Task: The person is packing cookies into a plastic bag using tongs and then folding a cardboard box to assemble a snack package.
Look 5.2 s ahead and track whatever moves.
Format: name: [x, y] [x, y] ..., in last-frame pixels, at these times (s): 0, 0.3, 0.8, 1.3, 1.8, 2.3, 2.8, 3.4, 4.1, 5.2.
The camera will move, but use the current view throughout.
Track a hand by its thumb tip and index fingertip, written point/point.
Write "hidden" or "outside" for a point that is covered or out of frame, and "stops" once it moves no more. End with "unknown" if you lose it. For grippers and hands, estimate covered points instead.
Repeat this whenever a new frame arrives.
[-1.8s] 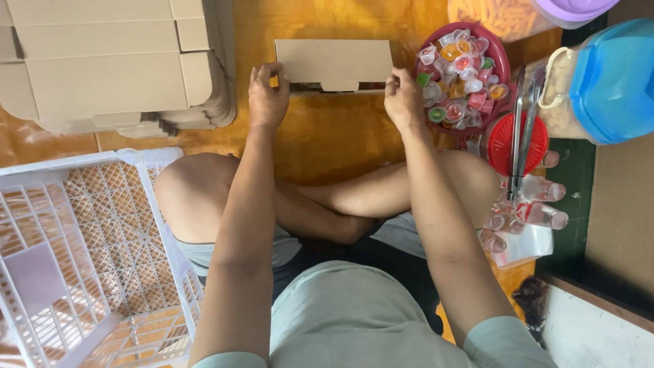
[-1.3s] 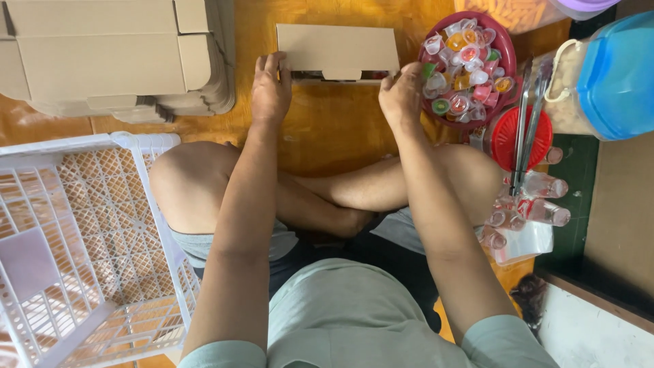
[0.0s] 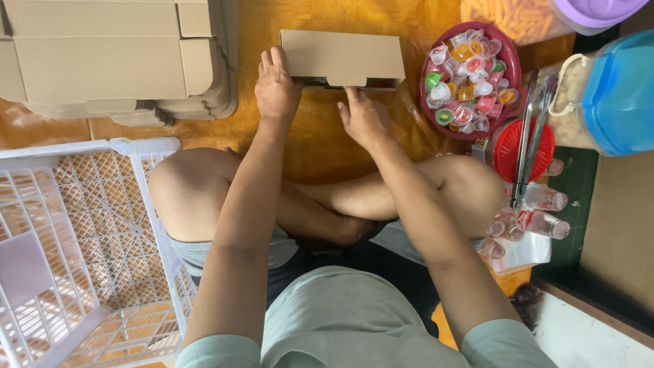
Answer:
filled brown cardboard snack box: [341, 59] [341, 60] [341, 58] [339, 58] [340, 58] [339, 59] [341, 61] [339, 63] [339, 66] [194, 111]
left hand: [291, 83]/[281, 58] [282, 80]/[279, 57] [311, 83]/[284, 65] [324, 86]/[285, 65] [319, 80]/[319, 70] [320, 93]/[324, 86] [327, 91]/[327, 95] [326, 93]/[334, 87] [319, 75]/[291, 58] [193, 142]/[152, 129]
right hand: [344, 103]/[348, 82] [335, 107]/[336, 86] [357, 84]/[362, 61] [353, 84]/[358, 67] [351, 85]/[356, 82] [348, 95]/[354, 88] [349, 93]/[351, 98] [348, 102]/[348, 86] [389, 84]/[392, 85] [280, 140]/[288, 128]

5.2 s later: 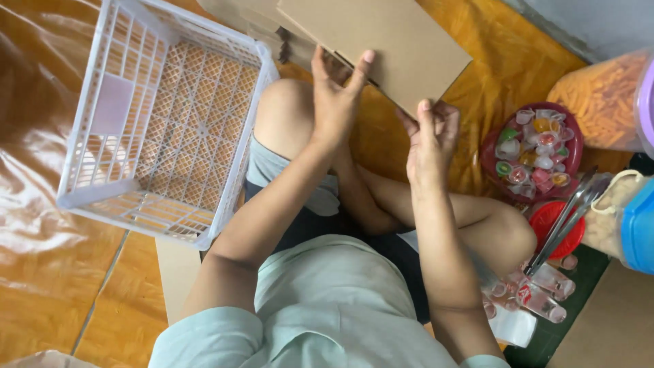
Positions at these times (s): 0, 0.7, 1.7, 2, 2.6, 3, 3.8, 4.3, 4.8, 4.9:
filled brown cardboard snack box: [380, 43] [152, 79] [202, 164] [215, 166] [206, 165] [202, 173] [204, 171] [205, 176] [210, 159] [210, 159]
left hand: [369, 64]/[330, 38] [163, 91]/[136, 93] [195, 161]/[192, 140] [208, 161]/[202, 150] [201, 166]/[194, 149] [194, 171]/[195, 154] [197, 168]/[194, 153] [192, 159]/[184, 149] [198, 164]/[195, 151] [197, 160]/[192, 151]
right hand: [426, 107]/[433, 103] [381, 140]/[379, 133] [371, 147]/[368, 141] [368, 147]/[366, 141] [248, 208]/[233, 194] [216, 214]/[215, 200] [217, 219]/[211, 203] [324, 196]/[317, 185] [404, 203]/[402, 193] [405, 202]/[404, 193]

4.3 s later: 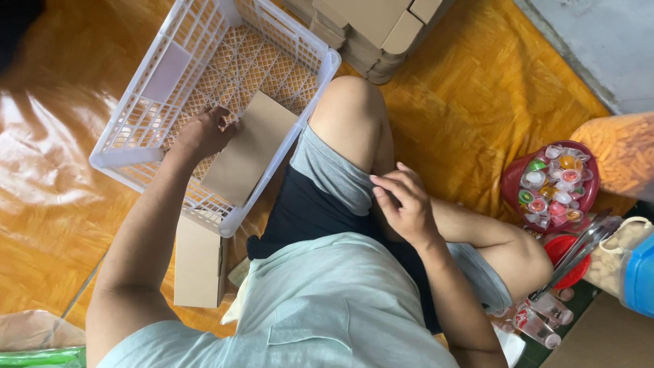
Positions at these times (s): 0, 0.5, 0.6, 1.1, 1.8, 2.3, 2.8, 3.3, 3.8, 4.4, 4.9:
filled brown cardboard snack box: [250, 147] [258, 130] stops
die-cut cardboard box blank: [380, 15] [380, 15] [380, 15] [380, 15] [380, 15] outside outside outside outside outside [558, 184]
left hand: [234, 129]/[227, 117] [239, 135]/[236, 122] [238, 131]/[233, 121] [449, 147]/[465, 112] [454, 85]/[447, 77] [427, 55]/[414, 8] [414, 3]/[408, 3] outside [547, 242]/[542, 229] [516, 85]/[504, 79] [467, 68]/[479, 81]
right hand: [375, 191]/[371, 179] [443, 216]/[443, 206] [443, 216]/[444, 206] [434, 203]/[434, 200] [428, 205]/[427, 202] [425, 206]/[427, 200] [423, 204]/[424, 200] [427, 202]/[430, 197] [590, 184]/[580, 164] [639, 273]/[633, 268] [547, 245]/[550, 239]

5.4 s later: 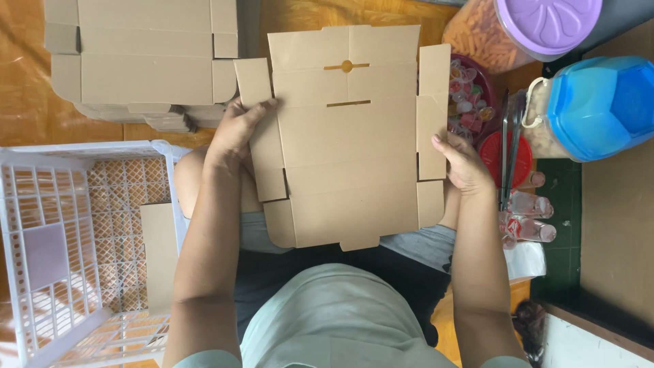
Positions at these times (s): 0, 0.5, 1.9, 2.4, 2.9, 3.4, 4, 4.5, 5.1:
die-cut cardboard box blank: [350, 138] [349, 144] [337, 162] [340, 153] [347, 154] [345, 149] [348, 139] stops
left hand: [271, 105]/[268, 102] [265, 103]/[275, 100] [284, 101]/[278, 100] [287, 91]/[239, 58] [317, 116]/[317, 109] [323, 119]/[314, 118] [328, 98]/[305, 126] [340, 111]/[325, 111] [261, 47]/[258, 38]
right hand: [433, 138]/[430, 133] [440, 81]/[473, 42] [382, 115]/[376, 87] [374, 105]/[379, 88] [369, 108]/[369, 93] [367, 112]/[372, 103] [377, 101]/[377, 91] [380, 109]/[379, 101] [388, 103]/[392, 91]

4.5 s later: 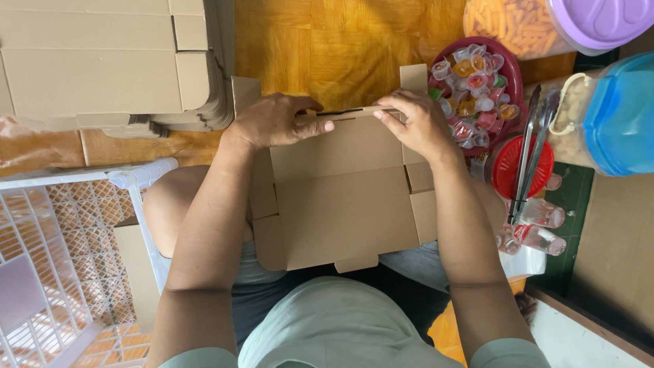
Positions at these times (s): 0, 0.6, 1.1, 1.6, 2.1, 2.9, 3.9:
die-cut cardboard box blank: [340, 175] [346, 168] [343, 168] [334, 168] [336, 169] [333, 150] [333, 154]
left hand: [332, 125]/[315, 116] [234, 52]/[229, 39] [249, 77]/[261, 66] [258, 86]/[270, 88] [286, 89]/[280, 78] [260, 66]/[267, 68] [260, 65]/[265, 70]
right hand: [378, 114]/[377, 105] [387, 109]/[392, 95] [390, 110]/[397, 91] [405, 96]/[411, 91] [399, 102]/[406, 92] [438, 74]/[456, 50] [426, 88]/[421, 72]

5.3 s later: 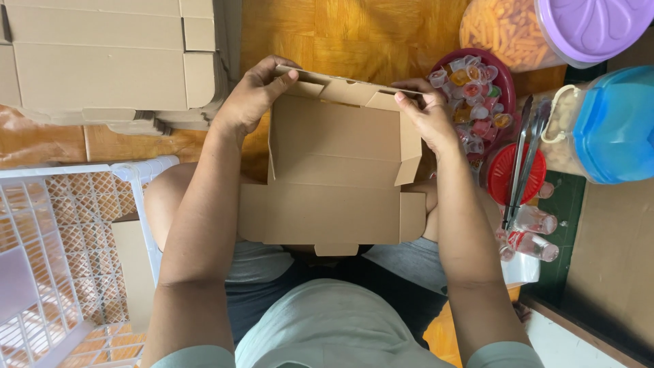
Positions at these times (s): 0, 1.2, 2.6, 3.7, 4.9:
left hand: [294, 75]/[298, 76] [286, 75]/[297, 61] [287, 99]/[298, 71] [293, 91]/[291, 79] [288, 91]/[295, 76]
right hand: [396, 97]/[395, 88] [402, 106]/[396, 79] [395, 110]/[391, 89] [391, 110]/[389, 88] [387, 115]/[393, 86]

